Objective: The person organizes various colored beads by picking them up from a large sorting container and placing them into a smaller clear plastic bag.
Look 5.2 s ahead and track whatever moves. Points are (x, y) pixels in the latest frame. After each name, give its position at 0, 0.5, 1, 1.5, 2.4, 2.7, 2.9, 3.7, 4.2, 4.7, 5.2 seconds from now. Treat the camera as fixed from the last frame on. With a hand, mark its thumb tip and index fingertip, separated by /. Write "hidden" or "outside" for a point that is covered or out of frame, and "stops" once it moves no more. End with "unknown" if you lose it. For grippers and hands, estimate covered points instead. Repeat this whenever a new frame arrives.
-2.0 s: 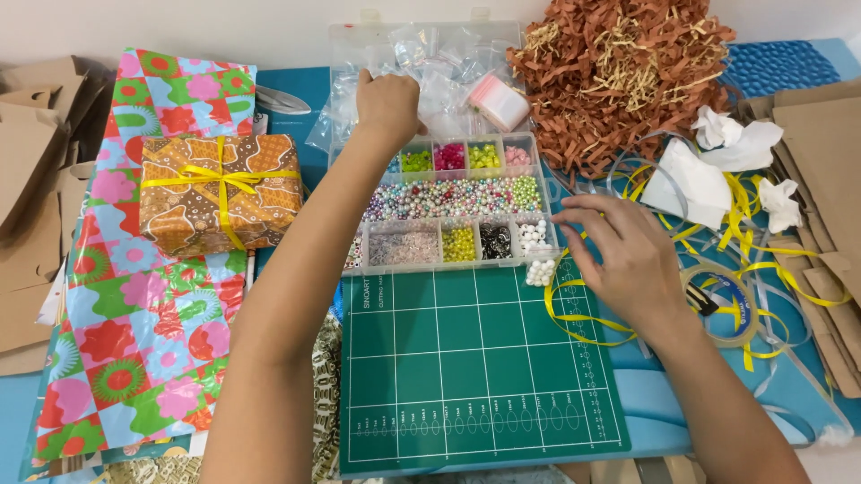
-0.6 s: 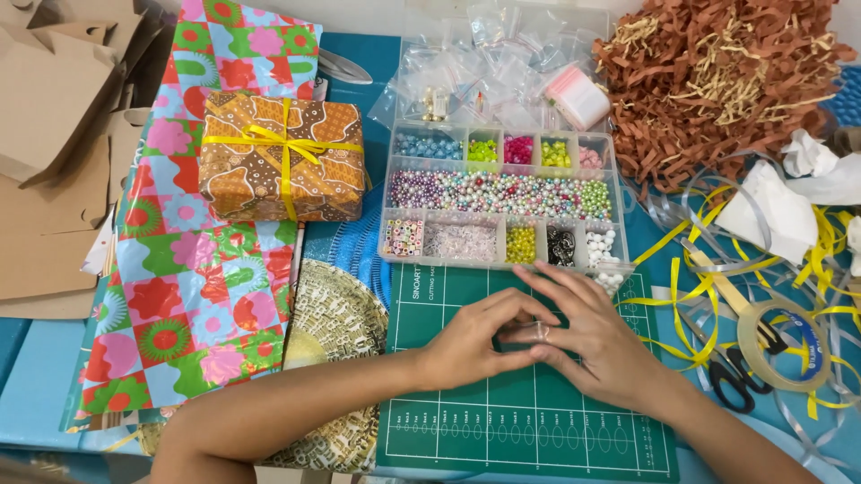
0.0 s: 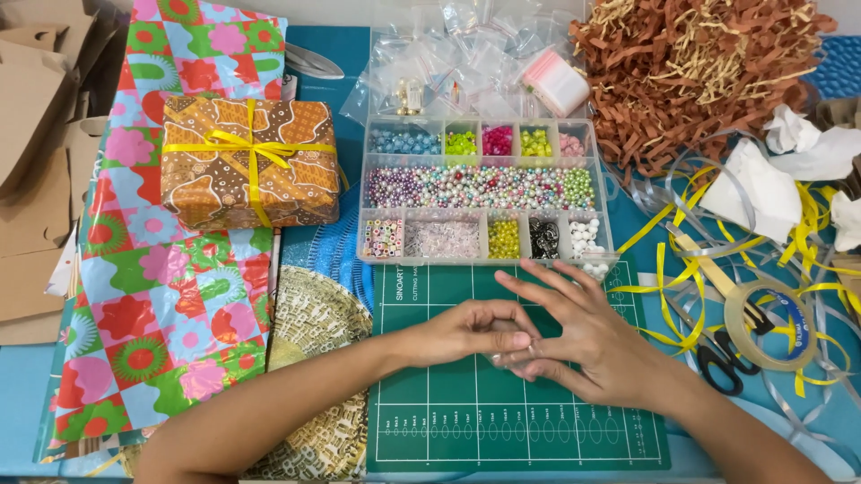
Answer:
small clear plastic bag: (514, 355) (508, 331) (521, 322) (526, 316) (524, 312) (522, 313) stops
pinch of light green beads: hidden hidden hidden hidden hidden hidden hidden hidden (555, 277) (539, 288) (536, 289)
left hand: (523, 343)/(538, 347) (521, 316)/(544, 308) (525, 309)/(550, 301) (532, 296)/(564, 298) (528, 294)/(562, 292) (525, 292)/(557, 295) (527, 291)/(559, 292) (523, 290)/(552, 293) (520, 292)/(550, 290) (524, 293)/(550, 292) (521, 295)/(546, 296)
right hand: (528, 367)/(497, 367) (521, 328)/(527, 325) (547, 305)/(539, 298) (607, 155)/(600, 147) (580, 168)/(585, 162) (579, 167)/(585, 161) (589, 163)/(586, 160) (572, 171)/(567, 164) (556, 280)/(551, 267) (544, 295)/(538, 280) (540, 296)/(533, 281)

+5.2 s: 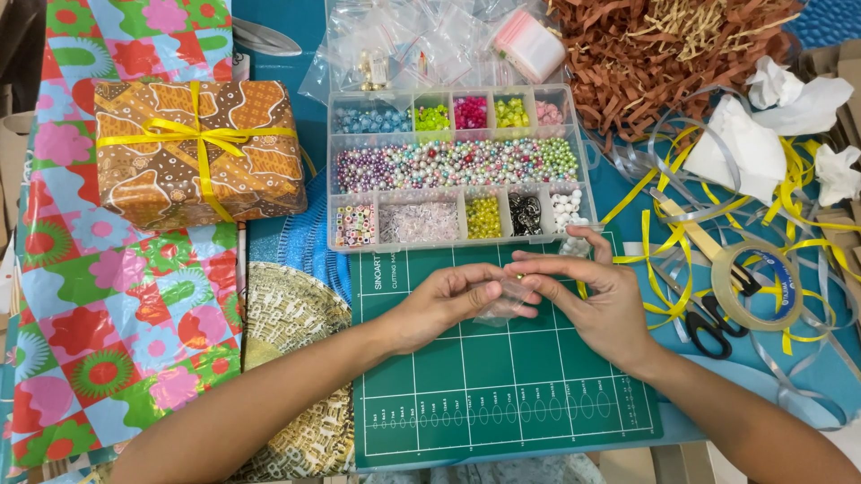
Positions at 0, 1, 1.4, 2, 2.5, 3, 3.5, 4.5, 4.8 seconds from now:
pinch of light green beads: (519, 277) (521, 272) (521, 275) (521, 279) (523, 279) (525, 280) (527, 280) (495, 318) (500, 317)
right hand: (524, 284)/(516, 269) (521, 279)/(503, 266) (526, 284)/(509, 268) (526, 282)/(505, 268) (529, 283)/(504, 271) (532, 284)/(505, 276) (532, 283)/(508, 252) (565, 277)/(542, 241) (592, 352)/(576, 344)

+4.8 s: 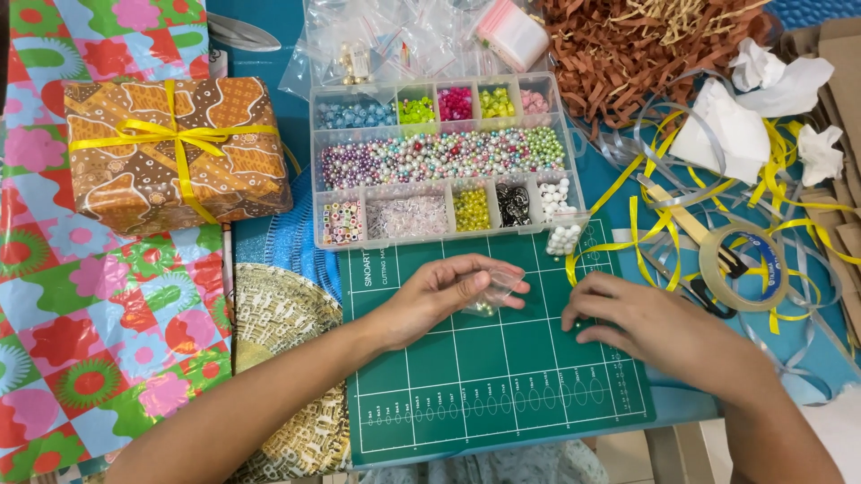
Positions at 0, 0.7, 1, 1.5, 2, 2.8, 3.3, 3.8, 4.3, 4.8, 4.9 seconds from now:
right hand: (579, 339)/(564, 332) (557, 307)/(541, 298) (524, 277)/(521, 264) (555, 251)/(558, 246) (580, 263)/(557, 251) (560, 265)/(553, 256) (548, 256)/(539, 247) (525, 280)/(528, 248) (531, 273)/(526, 255) (557, 158)/(540, 142) (552, 155)/(534, 138)

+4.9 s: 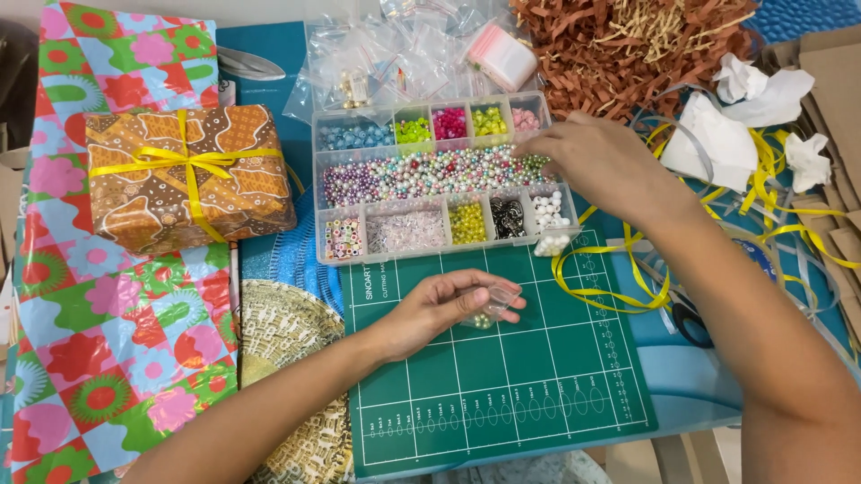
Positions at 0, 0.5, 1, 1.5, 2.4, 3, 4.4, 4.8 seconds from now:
pinch of light green beads: hidden hidden hidden (538, 265) (513, 284) hidden (509, 284) hidden
right hand: (543, 172)/(525, 156) (541, 173)/(537, 158) (537, 167)/(539, 160) (523, 273)/(518, 263) (520, 279)/(504, 274) (523, 278)/(504, 273) (514, 288)/(495, 262) (519, 275)/(499, 254)

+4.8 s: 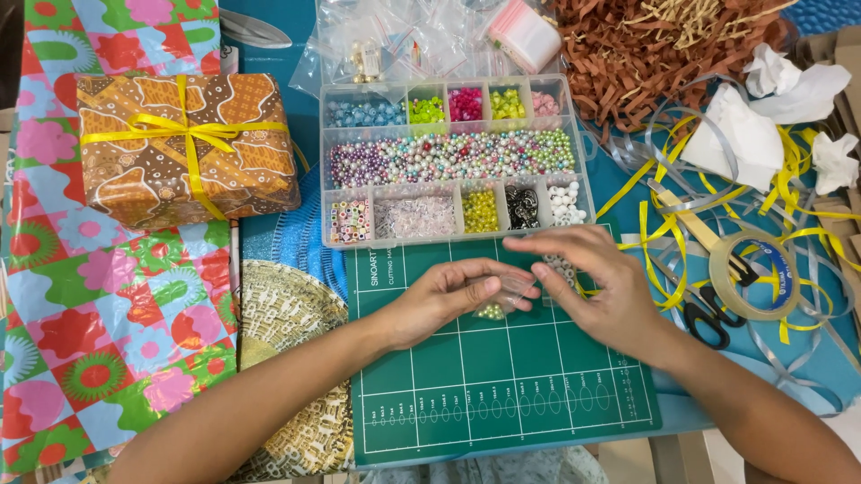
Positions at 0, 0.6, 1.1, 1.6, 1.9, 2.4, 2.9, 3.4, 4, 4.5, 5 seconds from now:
right hand: (535, 266)/(515, 243) (559, 165)/(535, 153) (554, 159)/(549, 153) (551, 156)/(550, 123) (545, 183)/(554, 146) (526, 270)/(533, 249) (525, 272)/(527, 252) (530, 268)/(536, 248) (531, 272)/(537, 256) (526, 271)/(520, 239) (526, 268)/(507, 233)

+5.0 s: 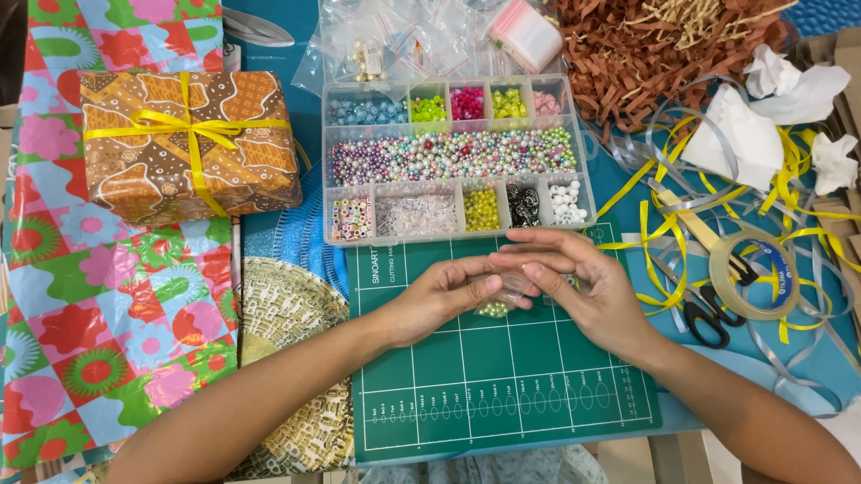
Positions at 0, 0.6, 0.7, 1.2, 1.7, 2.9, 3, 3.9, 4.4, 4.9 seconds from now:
pinch of light green beads: hidden hidden hidden hidden hidden hidden hidden (544, 208) (549, 155) (528, 262)
left hand: (502, 278)/(529, 264) (502, 278)/(529, 270) (500, 276)/(528, 270) (494, 271)/(528, 275) (484, 254)/(527, 273) (492, 266)/(529, 269) (492, 267)/(530, 270) stops
right hand: (525, 269)/(505, 233) (530, 273)/(503, 242) (530, 273)/(504, 244) (592, 150)/(568, 135) (577, 128)/(566, 132) (573, 138)/(568, 132) (574, 135)/(568, 129) (538, 216)/(532, 205) (548, 158)/(544, 148) (524, 270)/(519, 256)

